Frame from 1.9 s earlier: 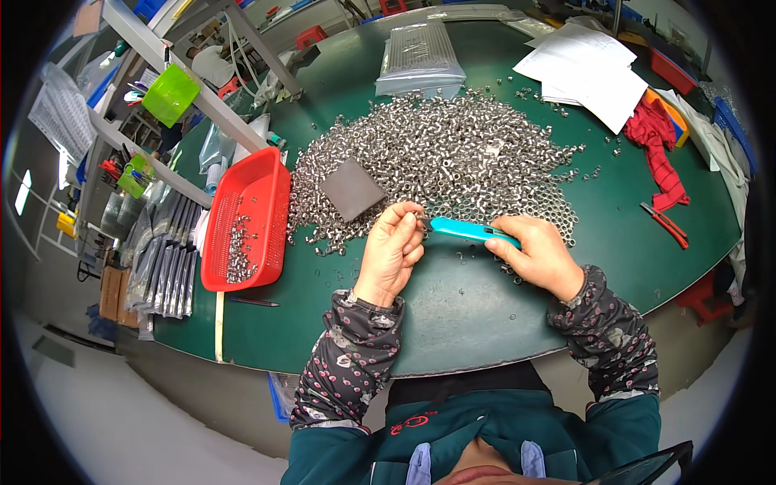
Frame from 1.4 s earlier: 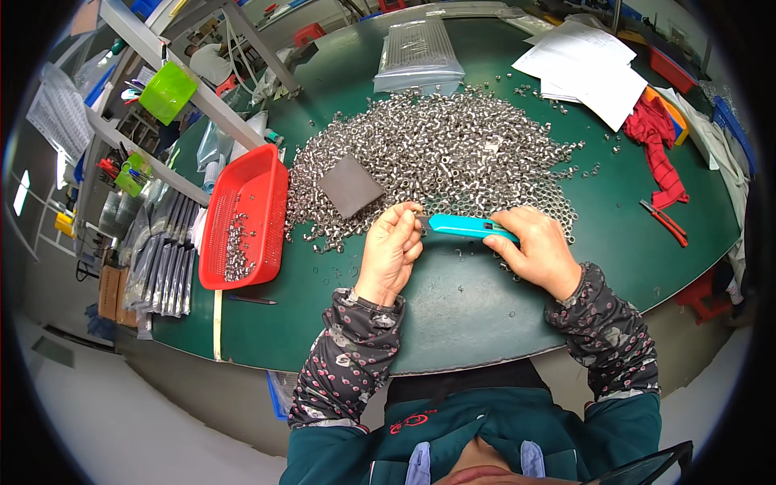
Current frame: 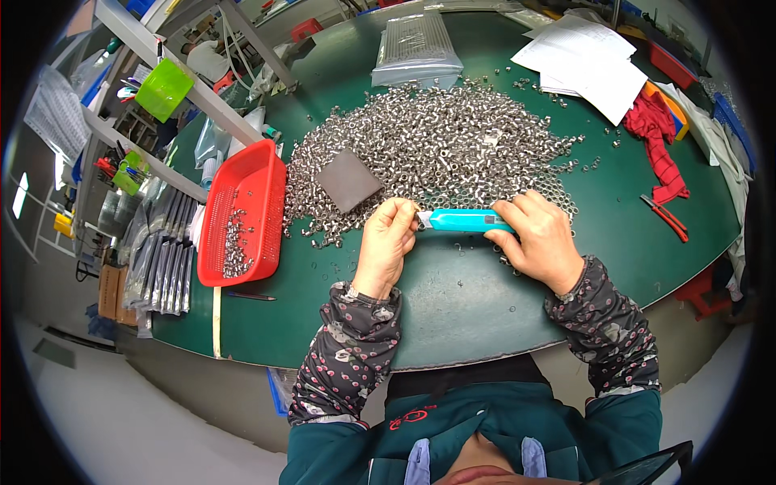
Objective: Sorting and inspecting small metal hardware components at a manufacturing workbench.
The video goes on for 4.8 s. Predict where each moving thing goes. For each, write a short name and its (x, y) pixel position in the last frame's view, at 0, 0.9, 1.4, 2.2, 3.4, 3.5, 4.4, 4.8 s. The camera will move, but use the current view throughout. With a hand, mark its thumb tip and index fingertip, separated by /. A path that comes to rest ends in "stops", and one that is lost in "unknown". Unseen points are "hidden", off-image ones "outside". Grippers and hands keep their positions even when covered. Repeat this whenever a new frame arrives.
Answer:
small metal ring: (417, 215) (422, 233) (428, 243) (417, 209) (420, 213) (420, 213) (423, 218) (418, 211)
left hand: (406, 204)/(414, 210) (418, 224)/(420, 234) (427, 234)/(424, 246) (407, 210)/(411, 201) (416, 213)/(417, 202) (415, 213)/(418, 203) (415, 216)/(420, 208) (409, 211)/(417, 205)
right hand: (496, 235)/(499, 210) (505, 236)/(505, 208) (511, 234)/(509, 209) (502, 230)/(508, 209) (495, 235)/(502, 217) (496, 235)/(502, 216) (500, 231)/(507, 209) (505, 226)/(511, 202)

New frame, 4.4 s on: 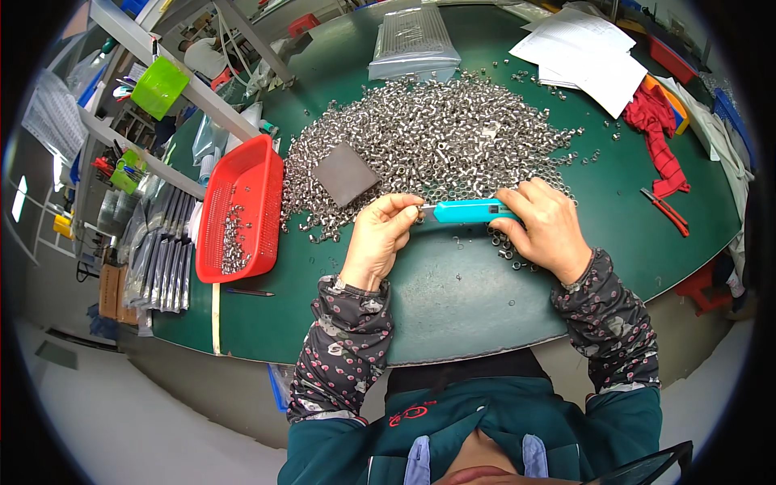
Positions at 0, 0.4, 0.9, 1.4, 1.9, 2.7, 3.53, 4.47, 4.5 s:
teal utility knife: (473, 211) (476, 203) (475, 213) (471, 217) (470, 214) (480, 199) (485, 190) (477, 206) (476, 207)
left hand: (413, 210)/(418, 202) (407, 204)/(415, 198) (402, 201)/(410, 195) (409, 206)/(417, 199) (406, 204)/(417, 200) (402, 199)/(410, 199) (417, 225)/(411, 218) (403, 198)/(414, 195) (404, 197)/(415, 194)
right hand: (499, 224)/(506, 201) (504, 219)/(510, 194) (499, 226)/(505, 204) (492, 229)/(496, 210) (496, 227)/(500, 205) (503, 214)/(512, 193) (508, 206)/(517, 184) (498, 220)/(506, 198) (497, 221)/(506, 200)

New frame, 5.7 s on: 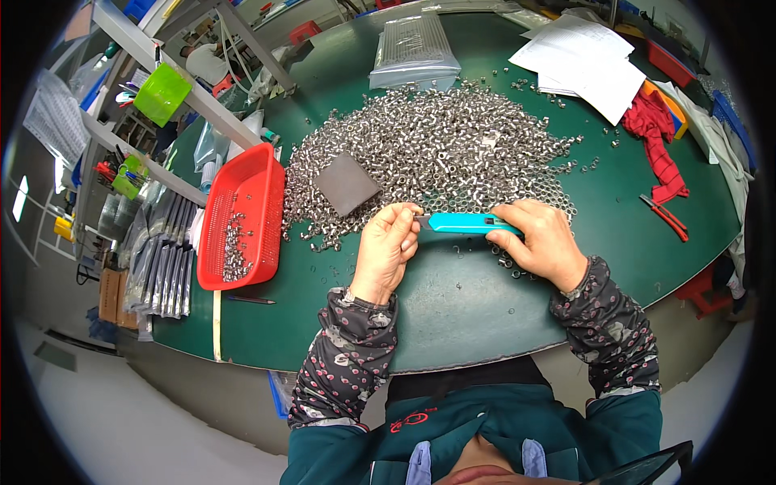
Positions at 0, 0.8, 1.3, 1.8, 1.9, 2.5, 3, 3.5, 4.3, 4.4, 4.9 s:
small metal ring: (417, 216) (415, 217) (416, 218) (415, 221) (414, 222) (420, 232) (427, 242) (427, 231) (420, 214) stops
left hand: (405, 209)/(416, 209) (407, 209)/(417, 213) (405, 209)/(416, 215) (405, 207)/(418, 221) (406, 207)/(417, 222) (415, 221)/(419, 240) (428, 232)/(425, 254) (424, 224)/(428, 240) (411, 215)/(414, 204) stops
right hand: (495, 235)/(499, 217) (495, 235)/(500, 212) (497, 235)/(501, 212) (495, 237)/(501, 214) (495, 237)/(501, 214) (502, 237)/(505, 211) (509, 236)/(509, 211) (512, 230)/(513, 204) (494, 237)/(501, 223) (495, 238)/(500, 223) (494, 236)/(502, 216)

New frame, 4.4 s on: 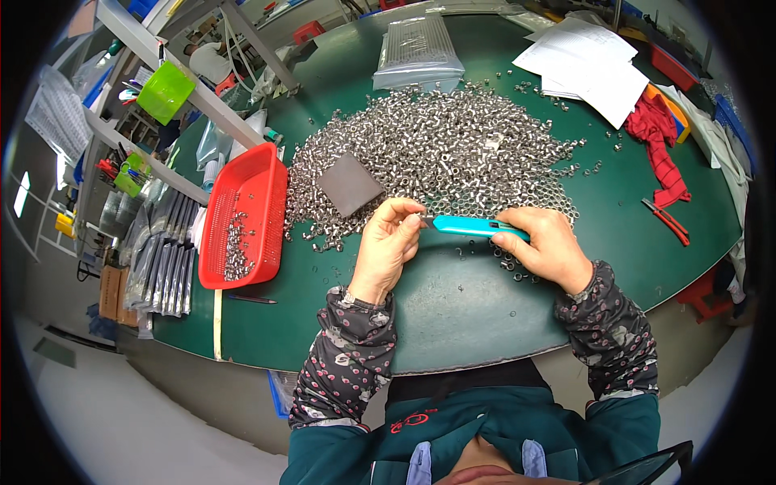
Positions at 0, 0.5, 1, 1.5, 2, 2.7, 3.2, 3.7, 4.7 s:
teal utility knife: (477, 227) (475, 226) (475, 220) (478, 234) (480, 227) (503, 185) (499, 191) (498, 191) (474, 222)
small metal ring: (423, 216) (421, 220) (421, 217) (411, 211) (404, 213) hidden hidden hidden hidden
left hand: (414, 216)/(418, 207) (412, 216)/(418, 210) (411, 214)/(419, 211) (402, 207)/(415, 208) (391, 202)/(411, 218) (410, 225)/(406, 217) (417, 235)/(410, 229) (431, 227)/(423, 220) (404, 208)/(411, 202)
right hand: (497, 240)/(502, 225) (496, 239)/(504, 218) (502, 234)/(508, 211) (507, 242)/(507, 219) (507, 237)/(509, 213) (523, 201)/(530, 178) (520, 206)/(528, 184) (520, 205)/(526, 182) (493, 237)/(496, 219)

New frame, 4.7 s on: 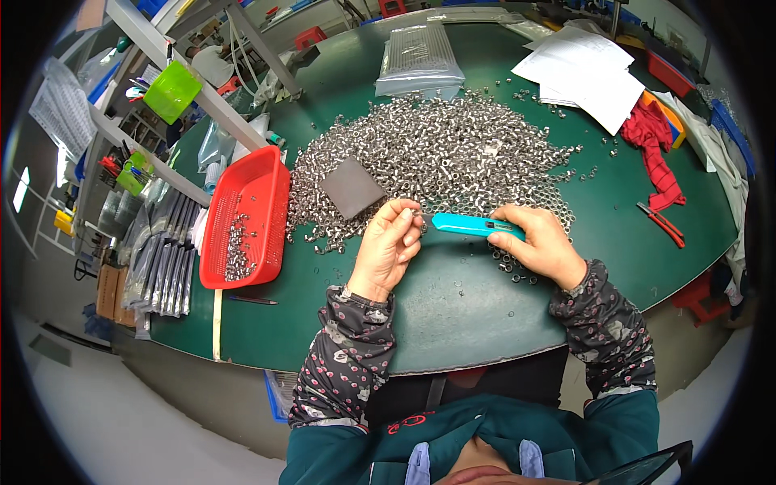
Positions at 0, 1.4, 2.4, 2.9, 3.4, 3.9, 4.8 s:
small metal ring: (417, 215) (419, 221) (419, 228) (424, 241) (430, 247) (421, 221) (423, 224)
left hand: (406, 211)/(412, 206) (410, 212)/(417, 216) (413, 213)/(417, 230) (422, 229)/(421, 242) (431, 239)/(426, 254) (412, 217)/(420, 218) (415, 221)/(420, 214)
right hand: (492, 240)/(495, 223) (493, 242)/(500, 218) (498, 242)/(502, 219) (504, 244)/(507, 219) (509, 239)/(511, 218) (505, 238)/(510, 214) (495, 243)/(501, 227)

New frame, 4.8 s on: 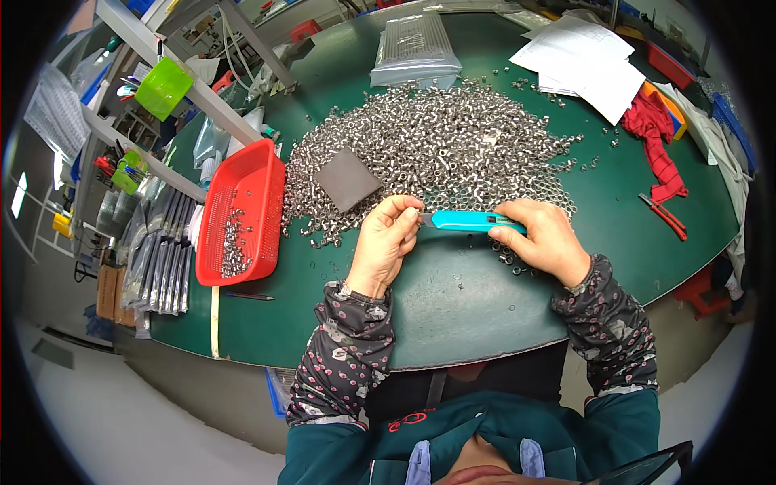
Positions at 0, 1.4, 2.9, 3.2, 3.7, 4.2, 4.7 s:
left hand: (412, 212)/(418, 205) (397, 197)/(414, 217) (411, 211)/(407, 211) (405, 203)/(413, 203) stops
right hand: (495, 234)/(501, 218) (504, 228)/(510, 206) (507, 226)/(513, 204) (505, 227)/(512, 204) (497, 232)/(504, 213) stops

